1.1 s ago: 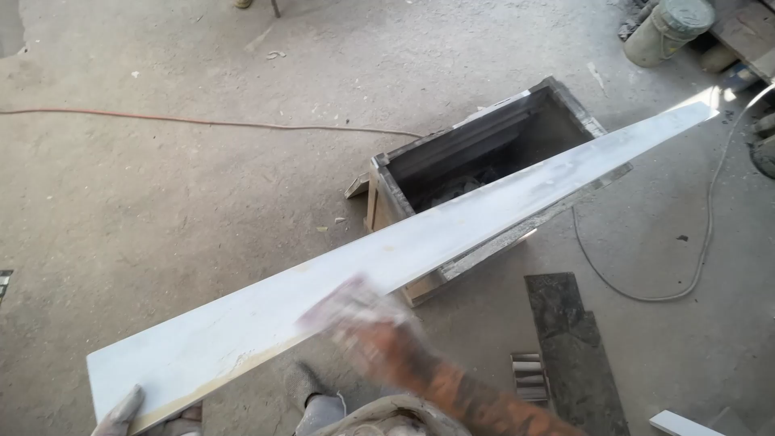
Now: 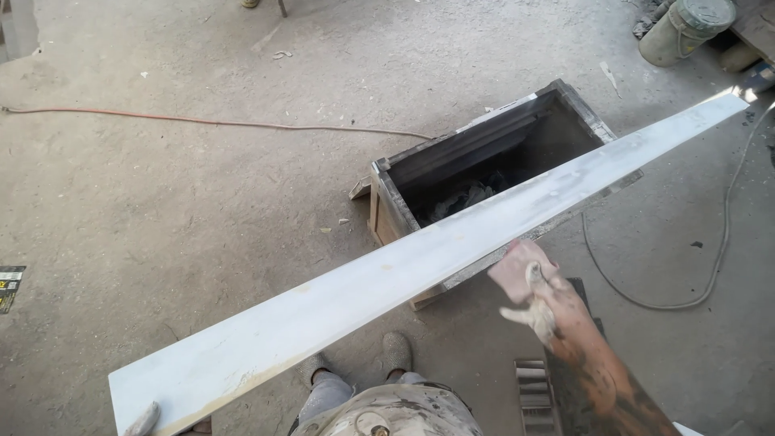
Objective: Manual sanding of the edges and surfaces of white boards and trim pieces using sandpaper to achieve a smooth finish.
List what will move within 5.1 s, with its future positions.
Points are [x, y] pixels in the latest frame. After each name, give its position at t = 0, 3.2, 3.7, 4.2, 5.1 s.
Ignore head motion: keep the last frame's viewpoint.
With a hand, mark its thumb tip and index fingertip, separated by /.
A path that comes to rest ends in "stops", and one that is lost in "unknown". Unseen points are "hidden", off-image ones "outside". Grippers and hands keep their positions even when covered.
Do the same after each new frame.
folded pink sandpaper: [518, 269] [453, 245] [481, 213] [472, 214] [455, 219]
right hand: [534, 272]/[527, 264] [437, 257]/[428, 252] [458, 216]/[461, 215] [453, 207]/[463, 233] [443, 223]/[439, 216]

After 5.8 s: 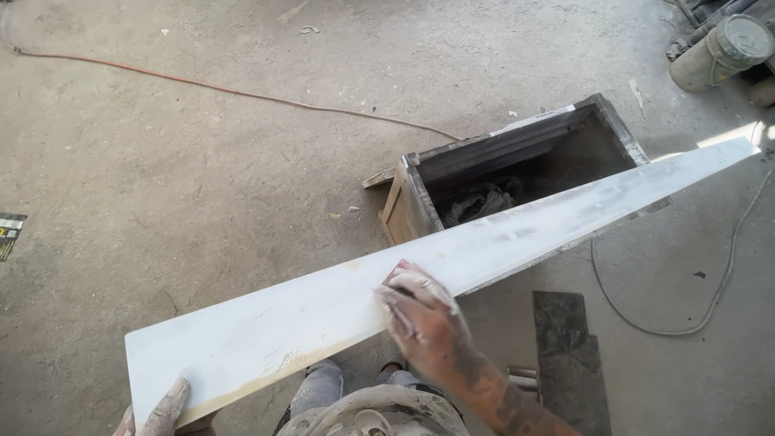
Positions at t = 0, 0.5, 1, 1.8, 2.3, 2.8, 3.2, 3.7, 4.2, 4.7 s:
long white board: [453, 256] [446, 263] [443, 262] [450, 264] [452, 265] [454, 269] [454, 271] [457, 270] [463, 270] [452, 278]
folded pink sandpaper: [406, 285] [478, 253] [479, 247] [487, 250] [461, 262] [469, 276] [459, 272] [459, 263] [517, 268] [379, 328]
left hand: [185, 384]/[170, 390] [200, 378]/[169, 431] [185, 384]/outside [199, 387]/outside [202, 392]/outside [214, 405]/outside [209, 405]/outside [227, 402]/[197, 397] [201, 396]/[203, 412] [195, 391]/[211, 382]
right hand: [384, 314]/[380, 292] [452, 257]/[451, 253] [464, 255]/[461, 242] [466, 262]/[463, 245] [444, 273]/[435, 266] [455, 296]/[448, 285] [443, 289]/[434, 276] [442, 288]/[435, 264] [510, 274]/[503, 260] [359, 370]/[350, 334]

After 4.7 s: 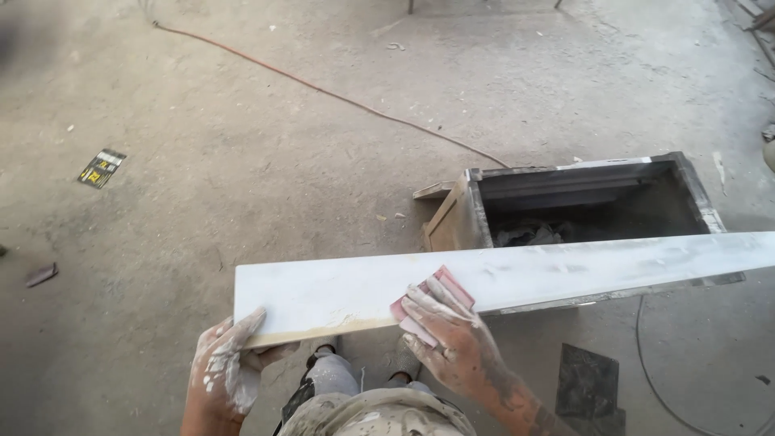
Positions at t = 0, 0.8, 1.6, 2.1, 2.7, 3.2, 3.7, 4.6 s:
long white board: [509, 276] [476, 281] [496, 281] [486, 286] [478, 264] stops
folded pink sandpaper: [432, 303] [391, 299] [463, 287] [416, 284] [392, 289] [444, 289] [453, 289] [429, 301]
left hand: [264, 313]/[274, 313] [285, 339]/[278, 346] [291, 341]/[293, 339] [290, 338]/[295, 335] [274, 260]/[284, 280] [293, 257]/[293, 278] [300, 245]/[301, 266] [297, 267]/[304, 276]
right hand: [406, 335]/[404, 302] [367, 324]/[359, 295] [440, 300]/[432, 276] [391, 301]/[388, 277] [365, 314]/[352, 294] [425, 302]/[414, 293] [429, 300]/[431, 287] [414, 310]/[411, 281]

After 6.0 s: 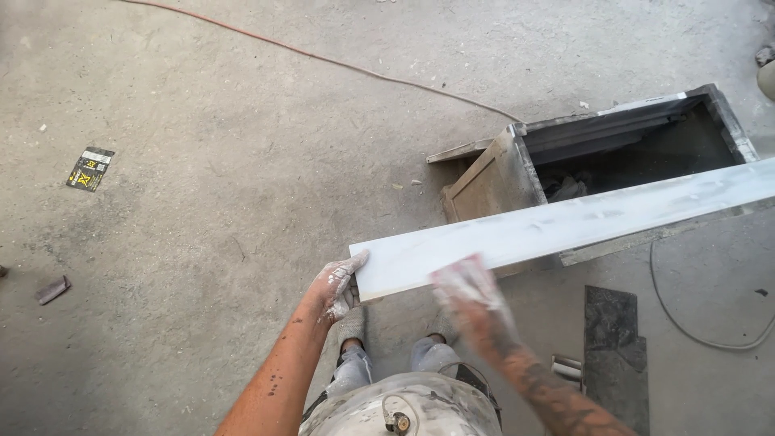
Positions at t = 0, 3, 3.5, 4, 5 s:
long white board: [567, 225] [551, 220] [544, 222] [533, 228] [538, 228]
folded pink sandpaper: [460, 277] [470, 252] [510, 251] [409, 272] [432, 264]
left hand: [369, 251]/[374, 265] [352, 232]/[362, 248] [351, 226]/[364, 246] [358, 224]/[362, 251] [358, 225]/[362, 251]
right hand: [441, 302]/[434, 281] [452, 279]/[437, 257] [496, 253]/[501, 258] [399, 296]/[385, 273] [415, 294]/[399, 288]

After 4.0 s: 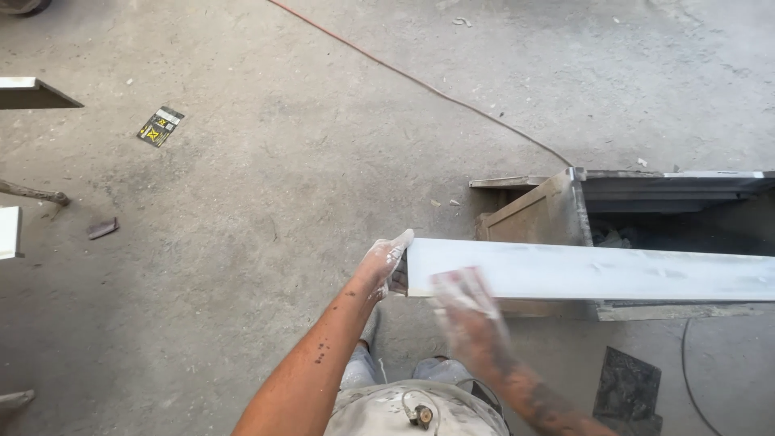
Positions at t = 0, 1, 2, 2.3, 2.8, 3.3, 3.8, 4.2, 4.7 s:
long white board: [591, 272] [596, 274] [594, 275] [591, 274] [592, 276] [596, 274] [602, 279] [603, 284] [606, 278]
folded pink sandpaper: [460, 287] [487, 284] [479, 282] [462, 285] [447, 288] [445, 289] [508, 255] [448, 286] [483, 272]
left hand: [414, 229]/[412, 256] [414, 230]/[411, 256] [412, 231]/[416, 256] [411, 232]/[412, 259] [415, 230]/[414, 257] [415, 231]/[404, 259] [423, 242]/[425, 270] [421, 244]/[421, 268] [451, 312]/[456, 296]
right hand: [444, 307]/[437, 282] [463, 309]/[448, 300] [456, 310]/[439, 298] [451, 324]/[438, 294] [441, 310]/[425, 301] [437, 319]/[428, 301] [471, 273]/[469, 263] [444, 300]/[430, 290] [469, 288]/[469, 262]

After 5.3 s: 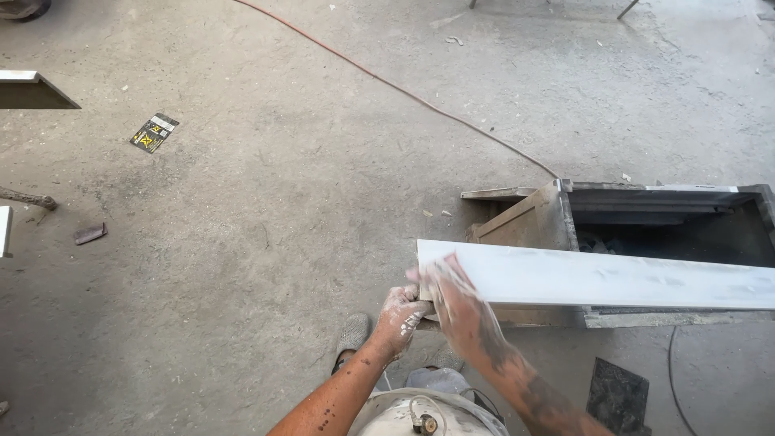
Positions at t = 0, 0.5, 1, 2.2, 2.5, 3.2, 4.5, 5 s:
long white board: [591, 279] [597, 280] [596, 286] [616, 282] [610, 294] [614, 293] hidden [692, 288]
folded pink sandpaper: [438, 274] [443, 239] [450, 294] [496, 288] [463, 294] [475, 310] hidden hidden
left hand: [435, 312]/[443, 303] [439, 312]/[450, 301] [435, 313]/[445, 307] [432, 316]/[426, 315] [427, 271]/[450, 287] [449, 261]/[452, 289] unknown
right hand: [432, 287]/[419, 275] [436, 255]/[428, 239] [438, 303]/[430, 281] [479, 309]/[466, 289] [451, 320]/[442, 296] [454, 332]/[451, 305] unknown

